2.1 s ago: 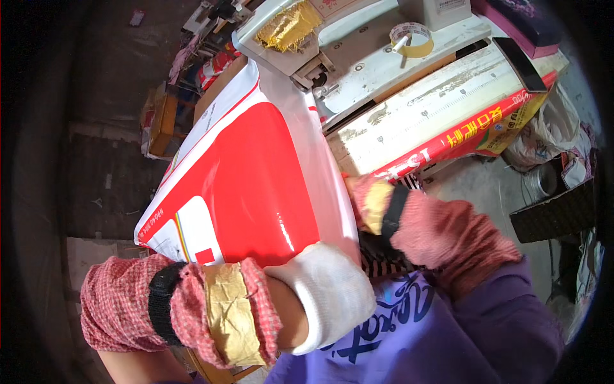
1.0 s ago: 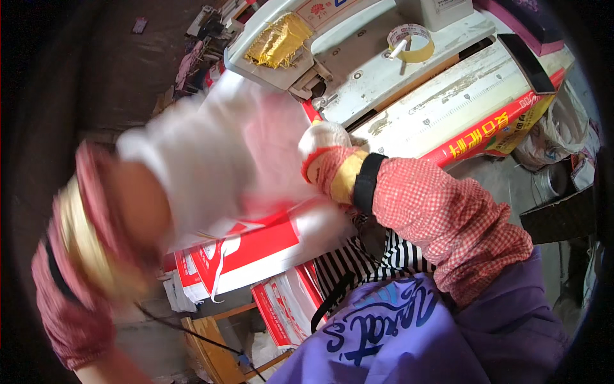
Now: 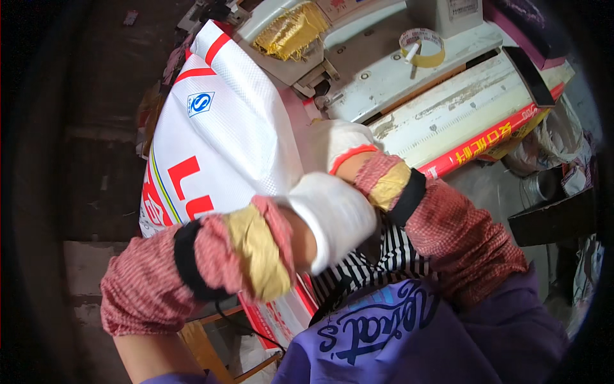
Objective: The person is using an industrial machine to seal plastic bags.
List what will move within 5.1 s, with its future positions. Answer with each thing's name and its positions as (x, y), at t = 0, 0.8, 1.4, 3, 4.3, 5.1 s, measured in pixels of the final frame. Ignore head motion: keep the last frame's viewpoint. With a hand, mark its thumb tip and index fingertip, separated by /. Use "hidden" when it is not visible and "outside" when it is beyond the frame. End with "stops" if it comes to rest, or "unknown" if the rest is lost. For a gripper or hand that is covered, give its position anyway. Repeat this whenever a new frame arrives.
red and white LUXI plastic bag: (221, 149) (178, 155) (199, 260) (226, 289) (261, 332) (284, 309)
left hand: (343, 236)/(341, 229) (114, 255)/(97, 246) (196, 301)/(199, 285) (291, 338)/(298, 332) (331, 370)/(335, 365) (340, 345)/(343, 346)
right hand: (321, 141)/(322, 137) (272, 140)/(273, 137) (254, 221)/(244, 215) (208, 215)/(217, 216) (258, 292)/(244, 282) (296, 250)/(299, 240)

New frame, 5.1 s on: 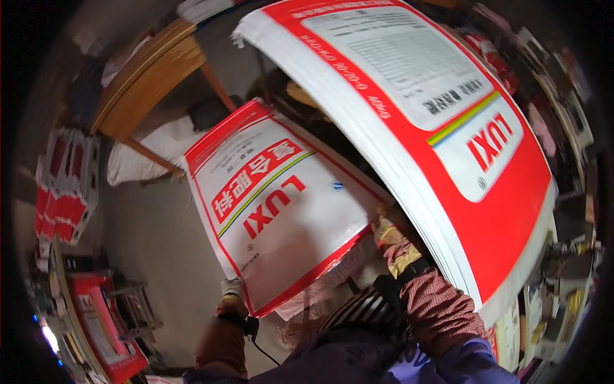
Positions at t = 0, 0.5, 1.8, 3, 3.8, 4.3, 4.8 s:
red and white LUXI plastic bag: (273, 202) (396, 334) stops
red and white LUXI plastic bag: (446, 115) (446, 115) (455, 127) (397, 156) (425, 167) (426, 178) (411, 189)
left hand: (240, 277)/(237, 276) (391, 248)/(398, 229) (544, 232)/(541, 231) (554, 212)/(556, 207) unknown
right hand: (370, 208)/(374, 205) (499, 286)/(495, 278) (473, 283)/(480, 267) (518, 241)/(502, 216) (506, 323)/(513, 313) (499, 303)/(493, 294) (515, 286)/(512, 278)

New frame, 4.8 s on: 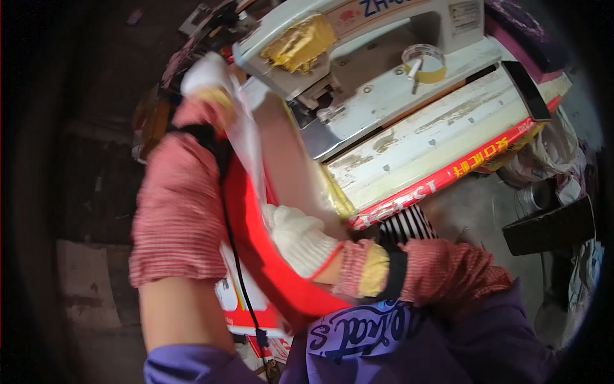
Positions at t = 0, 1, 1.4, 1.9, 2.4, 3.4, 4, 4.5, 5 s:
red and white LUXI plastic bag: (264, 235) (279, 254) (253, 214) (229, 182) (218, 229) (217, 234) (199, 202) (191, 197) (188, 151)
left hand: (212, 84)/(212, 76) (256, 140)/(261, 130) (205, 85)/(205, 76) (319, 285)/(317, 253) (288, 356)/(287, 350) (323, 358)/(322, 350) (242, 308)/(244, 287) (308, 354)/(293, 344) (345, 293)/(345, 266)
right hand: (269, 228)/(268, 223) (391, 279)/(389, 249) (298, 157)/(304, 154) (291, 161)/(296, 160) (297, 187)/(296, 182) (284, 158)/(287, 147) (283, 177)/(288, 174) (278, 180)/(282, 179) (293, 183)/(294, 177)

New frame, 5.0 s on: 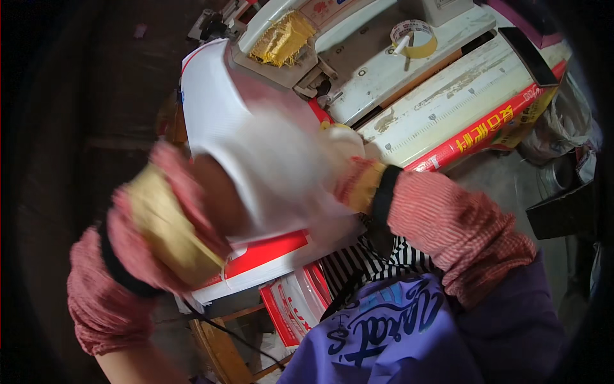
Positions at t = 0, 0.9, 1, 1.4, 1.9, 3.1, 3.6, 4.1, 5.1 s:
red and white LUXI plastic bag: (225, 125) (196, 157) (188, 165) (153, 231) (196, 293) (295, 343) (305, 313) (262, 328) (262, 328)
red and white LUXI plastic bag: (259, 259) (259, 259) (259, 259) (259, 259) (259, 259) (259, 259) (259, 259) (259, 259) (214, 218)
left hand: (337, 239)/(343, 219) (271, 144)/(272, 142) (247, 180)/(249, 178) (173, 285)/(161, 281) (236, 308)/(238, 299) (386, 358)/(391, 354) (383, 346)/(383, 345) (310, 331)/(304, 331) (220, 201)/(229, 198)
right hand: (322, 157)/(324, 152) (292, 152)/(283, 117) (291, 145)/(280, 121) (232, 255)/(248, 247) (269, 254)/(264, 235) (314, 263)/(317, 257) (342, 251)/(344, 244) (296, 317)/(292, 316) (295, 191)/(304, 188)

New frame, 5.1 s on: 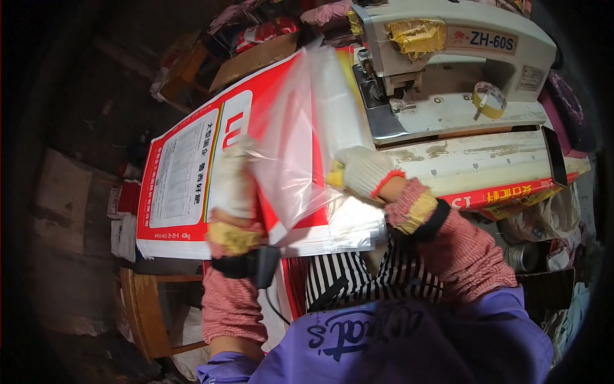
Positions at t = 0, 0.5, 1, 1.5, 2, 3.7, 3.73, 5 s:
red and white LUXI plastic bag: (249, 158) (243, 172) (253, 209) (256, 211) (254, 151) (329, 216) (328, 217) (303, 105)
left hand: (254, 145)/(264, 146) (250, 222)/(249, 219) (308, 112)/(309, 96) (315, 78)/(317, 75) outside (359, 88)/(362, 85) (358, 90)/(361, 87) (419, 212)/(419, 176)
right hand: (338, 173)/(346, 175) (298, 208)/(285, 201) (283, 147)/(290, 141) (268, 170)/(274, 162) (289, 248)/(268, 236) (434, 246)/(432, 235) (433, 248)/(433, 235) (384, 132)/(380, 128)

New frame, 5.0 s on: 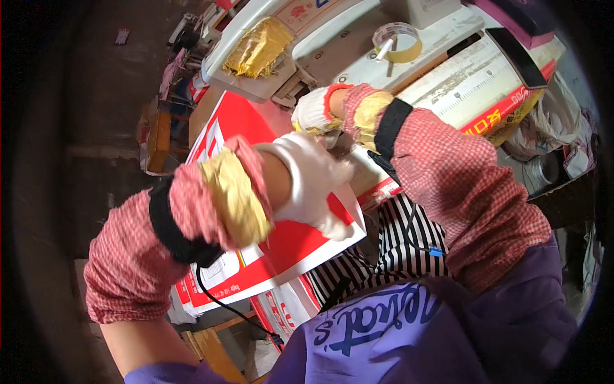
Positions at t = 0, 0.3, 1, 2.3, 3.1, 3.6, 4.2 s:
red and white LUXI plastic bag: (249, 139) (256, 170) (249, 182) (207, 174) (237, 134) (254, 155) (247, 191)
left hand: (336, 224)/(335, 181) (261, 251)/(250, 223) (335, 345)/(334, 333) (316, 287)/(316, 283) (344, 278)/(349, 270) (317, 206)/(320, 191) (350, 260)/(338, 259)
right hand: (310, 138)/(308, 134) (307, 138)/(317, 141) (355, 182)/(363, 194) (306, 159)/(310, 150) (335, 158)/(337, 142) (355, 215)/(357, 194) (350, 213)/(359, 201)

